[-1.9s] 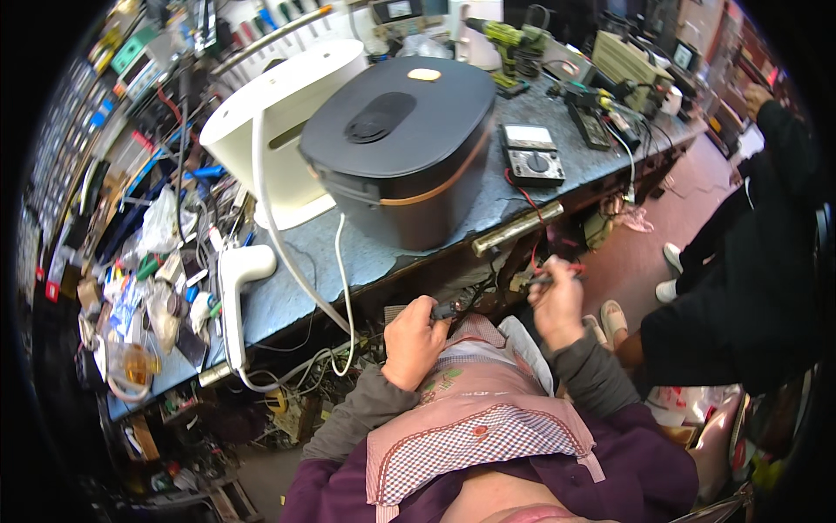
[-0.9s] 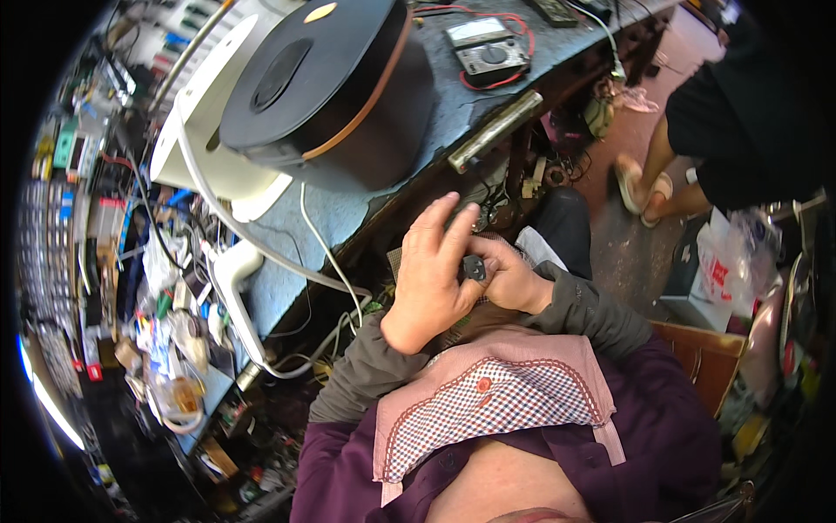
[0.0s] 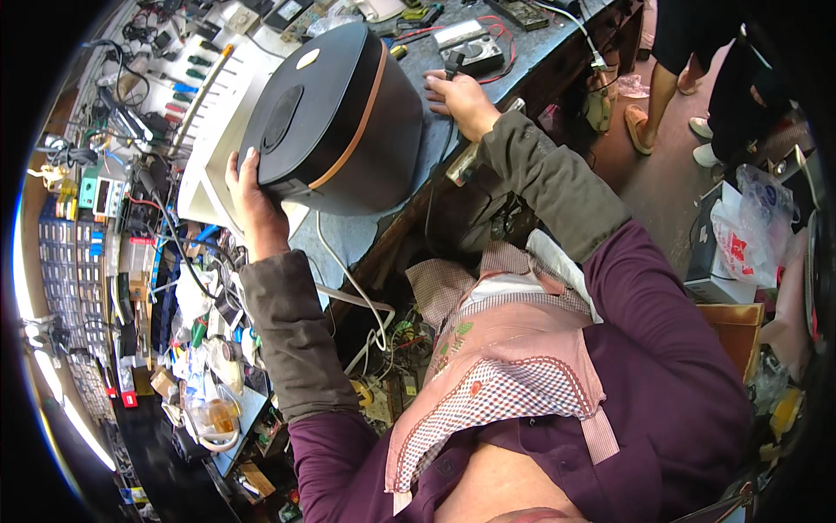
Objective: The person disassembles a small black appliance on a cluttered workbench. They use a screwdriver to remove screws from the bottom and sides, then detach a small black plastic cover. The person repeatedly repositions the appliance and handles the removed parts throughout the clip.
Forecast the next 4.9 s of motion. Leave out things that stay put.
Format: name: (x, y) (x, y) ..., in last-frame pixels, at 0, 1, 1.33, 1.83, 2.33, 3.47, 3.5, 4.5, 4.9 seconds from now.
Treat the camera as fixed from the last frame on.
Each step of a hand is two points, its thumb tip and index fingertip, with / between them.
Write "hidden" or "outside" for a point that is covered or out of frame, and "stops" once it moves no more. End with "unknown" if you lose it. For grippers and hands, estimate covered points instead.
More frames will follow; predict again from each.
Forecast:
black rice cooker with copper band: (334, 120) (338, 156) (330, 143) (325, 122) (408, 111) (377, 101) (376, 102) (365, 110) (366, 107)
black power cord: (441, 163) (457, 250) (442, 238) (433, 233) (465, 213) (492, 195) (494, 199) (492, 239) (496, 261)
left hand: (250, 150)/(239, 146) (221, 183)/(240, 168) (222, 172)/(236, 162) (251, 171)/(266, 158) (328, 131)/(289, 106) (414, 81)/(346, 88) (410, 81)/(344, 89) (283, 84)/(277, 92) (284, 84)/(278, 91)
right hand: (424, 77)/(420, 77) (445, 190)/(431, 183) (440, 168)/(420, 152) (419, 174)/(403, 129) (518, 105)/(492, 91) (483, 125)/(498, 109) (488, 137)/(507, 116) (528, 103)/(536, 90) (475, 135)/(473, 142)

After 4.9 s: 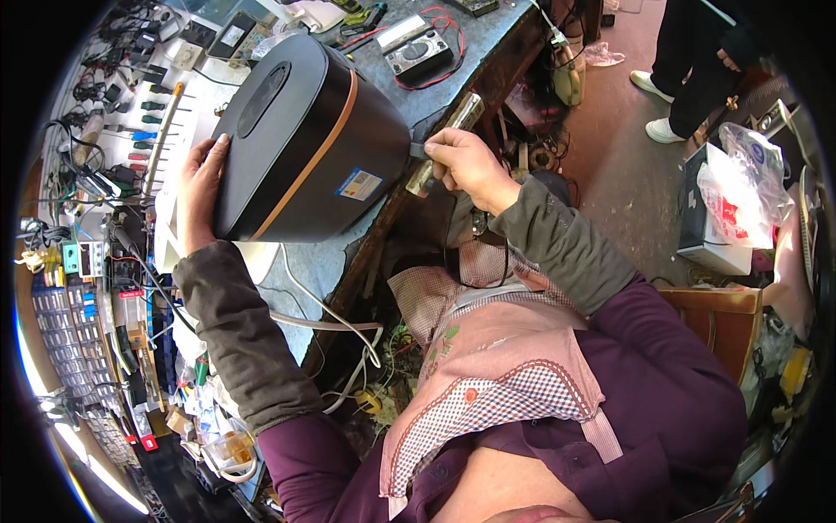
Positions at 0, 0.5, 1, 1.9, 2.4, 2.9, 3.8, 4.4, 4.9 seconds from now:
black power cord: (468, 275) (452, 266) (443, 262) (446, 258) (452, 270) (488, 242) stops
left hand: (223, 136)/(221, 140) (220, 142)/(221, 141) (222, 143)/(218, 143) (231, 148)/(219, 144) (231, 149)/(220, 144) (230, 147)/(224, 143) (216, 154)/(218, 150) (215, 155)/(217, 150) (221, 149)/(223, 143)
right hand: (425, 148)/(425, 155) (413, 151)/(413, 156) (416, 167)/(415, 149) (412, 169)/(417, 152) (416, 166)/(423, 159) (534, 239)/(541, 238) stops

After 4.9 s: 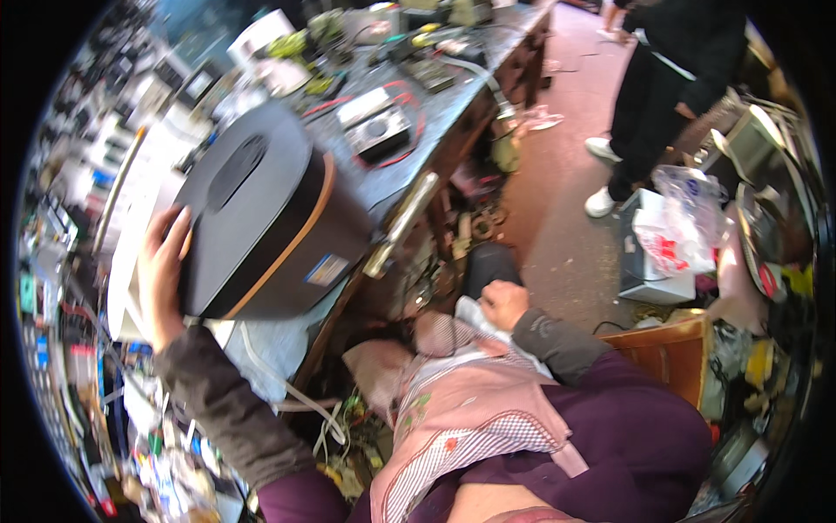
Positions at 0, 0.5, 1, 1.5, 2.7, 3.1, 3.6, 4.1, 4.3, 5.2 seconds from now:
black rice cooker with copper band: (272, 216) (265, 218) (267, 218) (262, 224) (261, 344) (272, 224) (295, 192) (300, 179) (284, 191) (304, 232)
left hand: (182, 216)/(183, 208) (188, 207)/(182, 208) (201, 222)/(170, 219) (193, 232)/(167, 223) (170, 382)/(153, 356) (178, 269)/(174, 246) (195, 278)/(224, 251) (245, 283)/(242, 270) (238, 276)/(253, 253) (332, 305)/(267, 292)
right hand: (482, 302)/(489, 301) (483, 298)/(490, 299) (483, 295)/(491, 296) (445, 244)/(447, 247) (355, 410)/(324, 379) (391, 157)/(358, 156) (382, 135)/(361, 128) (399, 138)/(391, 120) (373, 107)/(361, 89) (344, 104)/(316, 110)

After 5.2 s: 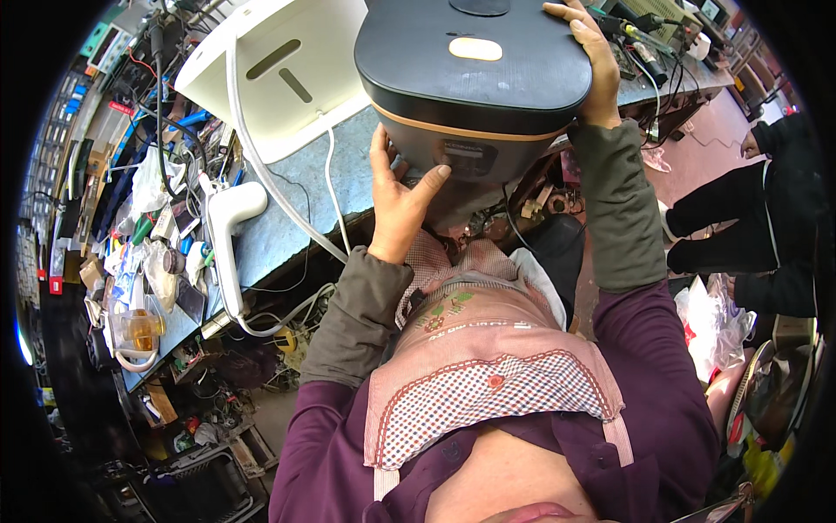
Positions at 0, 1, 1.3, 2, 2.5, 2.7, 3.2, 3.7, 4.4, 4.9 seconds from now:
black rice cooker with copper band: (473, 92) (469, 88) (475, 69) (459, 68) (460, 71) (447, 72) (425, 71) (395, 67) (397, 76) (395, 87)
black plastic tool case: outside outside outside outside outside outside outside outside outside (389, 3)
white garment steamer base: (277, 76) (277, 76) (277, 76) (280, 62) (283, 59) (276, 53) (260, 42) stops
left hand: (449, 169)/(386, 121) (473, 174)/(386, 122) (452, 163)/(386, 118) (343, 59)/(251, 109) (338, 59)/(247, 105) (320, 60)/(237, 103) (340, 72)/(331, 58) (288, 99)/(303, 75) (377, 132)/(343, 70) (369, 137)/(310, 100)
right hand: (579, 29)/(548, 15) (579, 29)/(550, 13) (580, 28)/(550, 8) (560, 42)/(538, 25) (560, 46)/(538, 28) (540, 51)/(521, 35) (511, 52)/(500, 31) (388, 122)/(423, 66) (460, 0)/(457, 4) (395, 2)/(406, 10)

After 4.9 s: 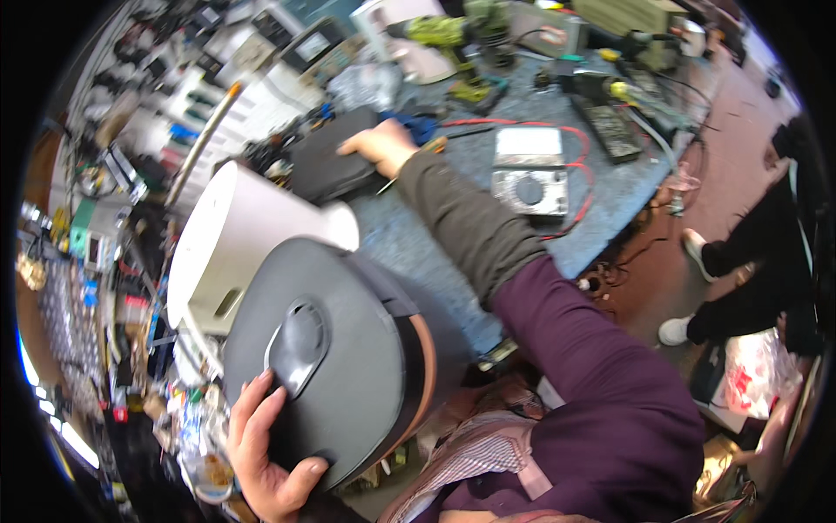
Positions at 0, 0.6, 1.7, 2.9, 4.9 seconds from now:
black rice cooker with copper band: (342, 360) (346, 321) (326, 320) (330, 309) (320, 309)
black plastic tool case: (334, 157) (362, 167) (499, 337) (501, 332) (491, 341)
left hand: (324, 465)/(275, 395) (326, 418)/(286, 363) (262, 415)/(254, 395) (250, 397)/(247, 383) (299, 437)/(225, 401)
right hand: (344, 146)/(361, 146) (387, 156)/(418, 136) (554, 266)/(616, 242) (468, 320)/(455, 300) (541, 273)/(534, 273)

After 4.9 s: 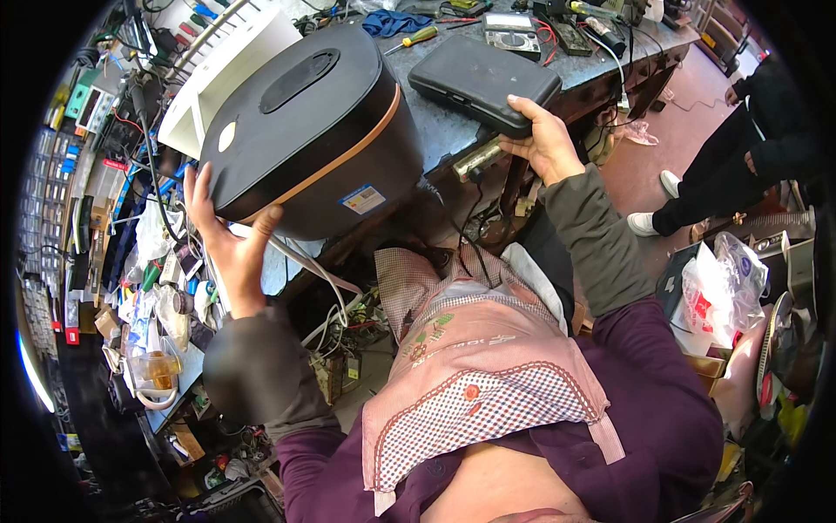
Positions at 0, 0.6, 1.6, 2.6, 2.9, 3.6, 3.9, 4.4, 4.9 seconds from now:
black rice cooker with copper band: (313, 131) (398, 93) (403, 61) (403, 70) (399, 70) (388, 78) (402, 74) (430, 47) (433, 55)
black power cord: (470, 246) (470, 246) (470, 246) (579, 249) (556, 244) hidden hidden hidden hidden
analog multimeter: (511, 34) (511, 34) (511, 34) (511, 34) (520, 35) (545, 22) stops
black plastic tool case: (483, 82) (609, 179) (427, 217) hidden hidden hidden hidden hidden hidden
left hand: (279, 201)/(212, 162) (406, 110)/(309, 76) (411, 300)/(395, 277) (377, 132)/(336, 109) (371, 136)/(332, 114) (350, 153)/(332, 134) (366, 138)/(342, 114) (351, 63)/(369, 104) (352, 58)/(343, 81)
right hand: (513, 98)/(507, 110) (660, 247)/(648, 213) (425, 230)/(420, 226) (547, 145)/(536, 118) (516, 76)/(527, 44) (492, 52)/(497, 47) (497, 52)/(489, 53) (547, 30)/(513, 27) (546, 29)/(509, 25)

